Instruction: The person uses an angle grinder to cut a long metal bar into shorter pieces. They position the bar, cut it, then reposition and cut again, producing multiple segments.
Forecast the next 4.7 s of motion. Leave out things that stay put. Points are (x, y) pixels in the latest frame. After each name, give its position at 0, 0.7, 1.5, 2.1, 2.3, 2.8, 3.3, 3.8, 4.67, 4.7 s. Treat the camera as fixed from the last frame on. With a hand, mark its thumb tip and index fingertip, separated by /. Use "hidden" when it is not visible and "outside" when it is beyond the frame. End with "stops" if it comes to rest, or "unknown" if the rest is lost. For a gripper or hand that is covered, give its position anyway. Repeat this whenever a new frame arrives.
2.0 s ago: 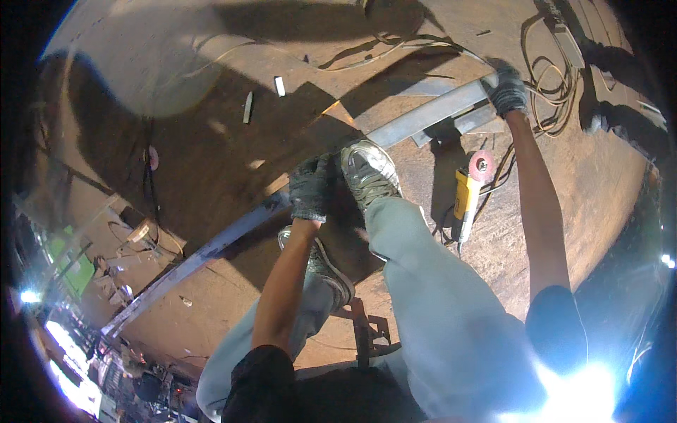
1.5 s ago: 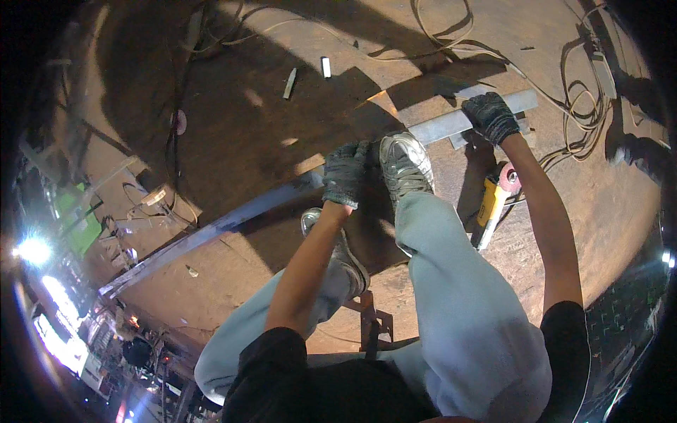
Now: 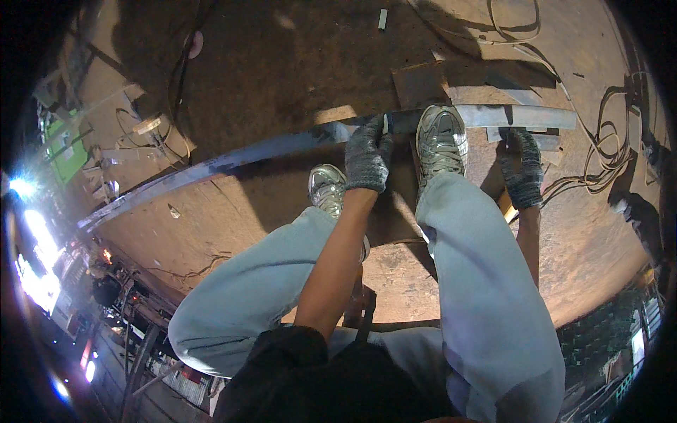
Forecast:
yellow angle grinder: (508, 205) (508, 205) (508, 205) (508, 205) (508, 205) (508, 205) (508, 205) (505, 202) (536, 180) (536, 176)
short flat metal bar: (487, 115) (487, 115) (484, 115) (485, 116) (490, 116) (509, 41) (500, 14) stops
long flat metal bar: (312, 139) (312, 139) (312, 139) (312, 139) (312, 139) (305, 139) (327, 133) (331, 134) (349, 130) (349, 130)
pointed white marking chalk: (385, 125) (389, 120) (388, 122) (383, 159) (349, 98) (321, 69) stops
left hand: (389, 135)/(381, 119) (394, 132)/(386, 115) (392, 131)/(386, 117) (383, 162)/(378, 151) (350, 107)/(343, 100) (324, 136)/(317, 112) (365, 131)/(363, 119) (310, 142)/(304, 130) (530, 205)/(526, 155) (530, 202)/(527, 152)
right hand: (500, 152)/(509, 134) (503, 121)/(499, 100) (502, 118)/(500, 101) (499, 116)/(498, 102) (501, 120)/(503, 112) (522, 59)/(520, 29) (504, 134)/(516, 119) (500, 208)/(515, 205) (540, 192)/(531, 170) (539, 194)/(530, 169)

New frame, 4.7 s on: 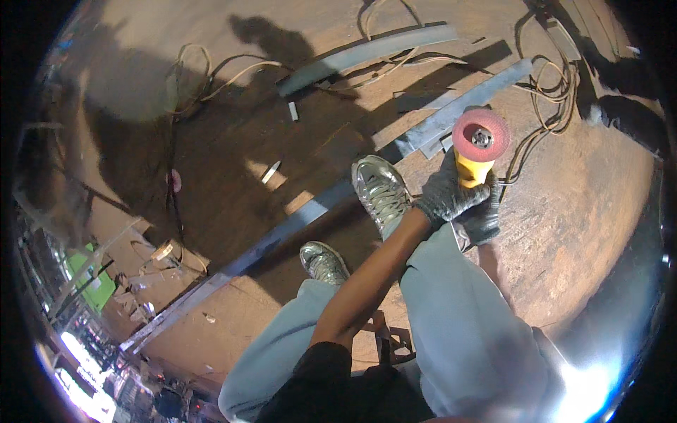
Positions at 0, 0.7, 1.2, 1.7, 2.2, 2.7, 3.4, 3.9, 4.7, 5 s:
yellow angle grinder: (474, 167) (482, 152) (480, 154) (477, 156) (474, 153) (475, 158) (445, 161) stops
left hand: (480, 192)/(459, 150) (487, 205)/(463, 161) (494, 202)/(478, 165) (490, 199)/(487, 173) (487, 201)/(480, 173) (464, 206)/(451, 183) (331, 179)/(328, 192) stops
right hand: (487, 179)/(470, 163) (508, 157)/(481, 144) (505, 148)/(482, 141) (501, 146)/(479, 141) (492, 138)/(474, 138) (477, 161)/(471, 149) (444, 164)/(443, 147) (443, 163)/(441, 144) (443, 164)/(442, 145) (442, 162)/(439, 140)

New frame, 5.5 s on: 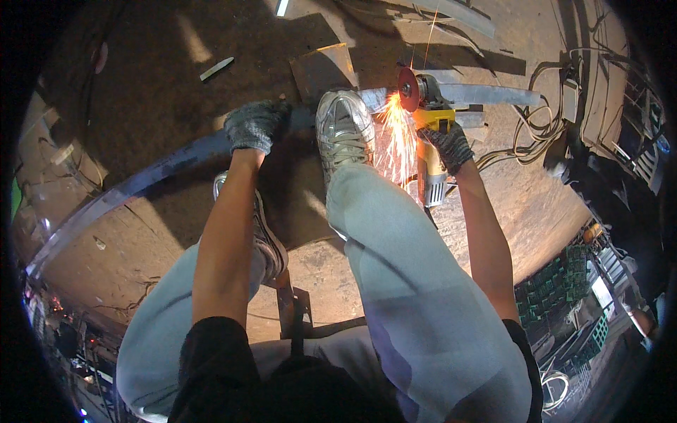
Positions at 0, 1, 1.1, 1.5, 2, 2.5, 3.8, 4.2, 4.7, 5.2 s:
yellow angle grinder: (433, 135) (432, 137) (433, 137) (433, 141) (433, 145) (432, 148) (432, 149) (433, 146) (433, 142) (433, 138)
right hand: (417, 135)/(425, 108) (416, 136)/(423, 112) (416, 136)/(422, 113) (418, 142)/(423, 120) (418, 145)/(423, 123) (416, 148)/(422, 130) (413, 153)/(420, 135) (414, 148)/(417, 132) (416, 145)/(420, 126) (417, 141)/(424, 119)

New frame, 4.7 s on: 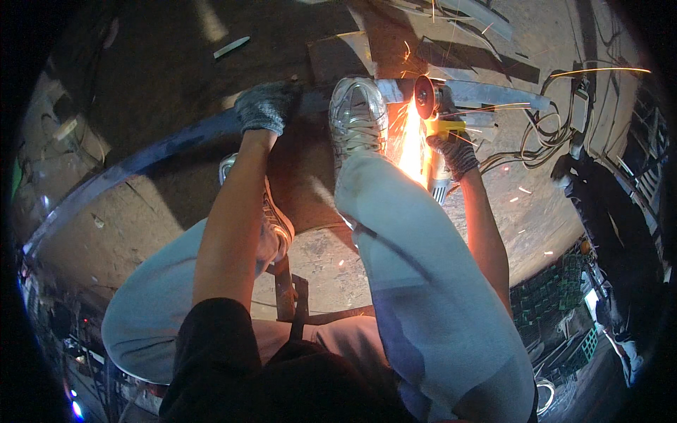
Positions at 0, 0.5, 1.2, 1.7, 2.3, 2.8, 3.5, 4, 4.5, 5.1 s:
yellow angle grinder: (443, 137) (443, 133) (446, 124) (448, 118) (448, 116) (449, 116) (448, 114) (448, 116) stops
right hand: (427, 139)/(432, 120) (428, 135)/(436, 114) (429, 126)/(436, 107) (430, 120)/(433, 109) (430, 115)/(432, 106) (433, 117)/(435, 104) (435, 114)/(433, 107) (433, 116)/(436, 110) (431, 129)/(436, 116) (437, 124)/(437, 115)

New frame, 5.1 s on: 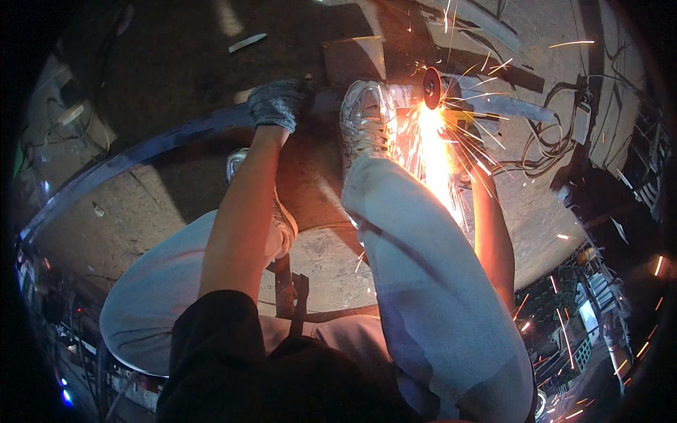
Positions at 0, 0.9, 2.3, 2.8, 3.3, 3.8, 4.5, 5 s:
yellow angle grinder: (454, 127) (452, 128) (451, 132) (450, 133) (446, 153) (470, 200) (518, 118) (423, 46)
long flat metal bar: (262, 112) (262, 113) (262, 112) (261, 111) (262, 110) (264, 110) (299, 106) (299, 106)
left hand: (309, 80)/(295, 89) (310, 81)/(297, 88) (309, 80)/(300, 87) (308, 81)/(297, 87) (305, 86)/(292, 89) (300, 73)/(293, 64) (487, 156)/(492, 117) (408, 97)/(400, 81)
right hand: (442, 130)/(442, 121) (439, 132)/(440, 122) (436, 138)/(441, 124) (434, 141)/(441, 126) (432, 155)/(439, 134) (492, 201)/(466, 174) (506, 145)/(511, 111) (528, 195)/(517, 200)

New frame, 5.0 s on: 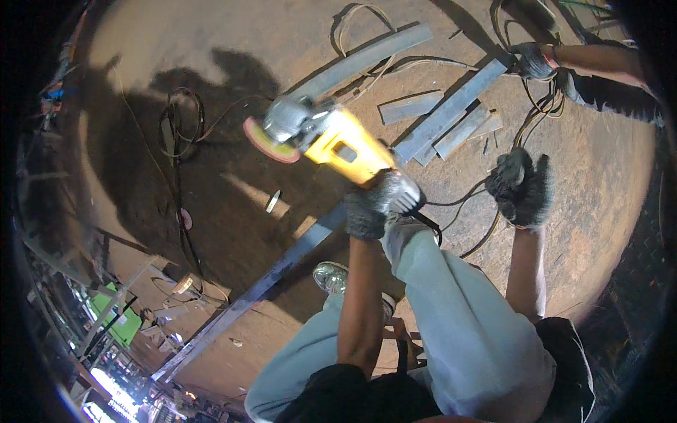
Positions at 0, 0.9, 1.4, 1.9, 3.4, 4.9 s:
yellow angle grinder: (341, 150) (447, 107) (496, 164) stops
short flat metal bar: (349, 66) (349, 66) (349, 68) (339, 72) (350, 195) (348, 206)
left hand: (377, 176)/(370, 163) (464, 164)/(439, 133) (326, 98)/(314, 78) (322, 94)/(314, 76) (310, 252)/(303, 234) (312, 248)/(303, 231)
right hand: (532, 154)/(522, 170) (442, 139)/(445, 118) (495, 174)/(486, 171) (500, 173)/(493, 169) (411, 150)/(406, 133) (405, 168)/(406, 153)

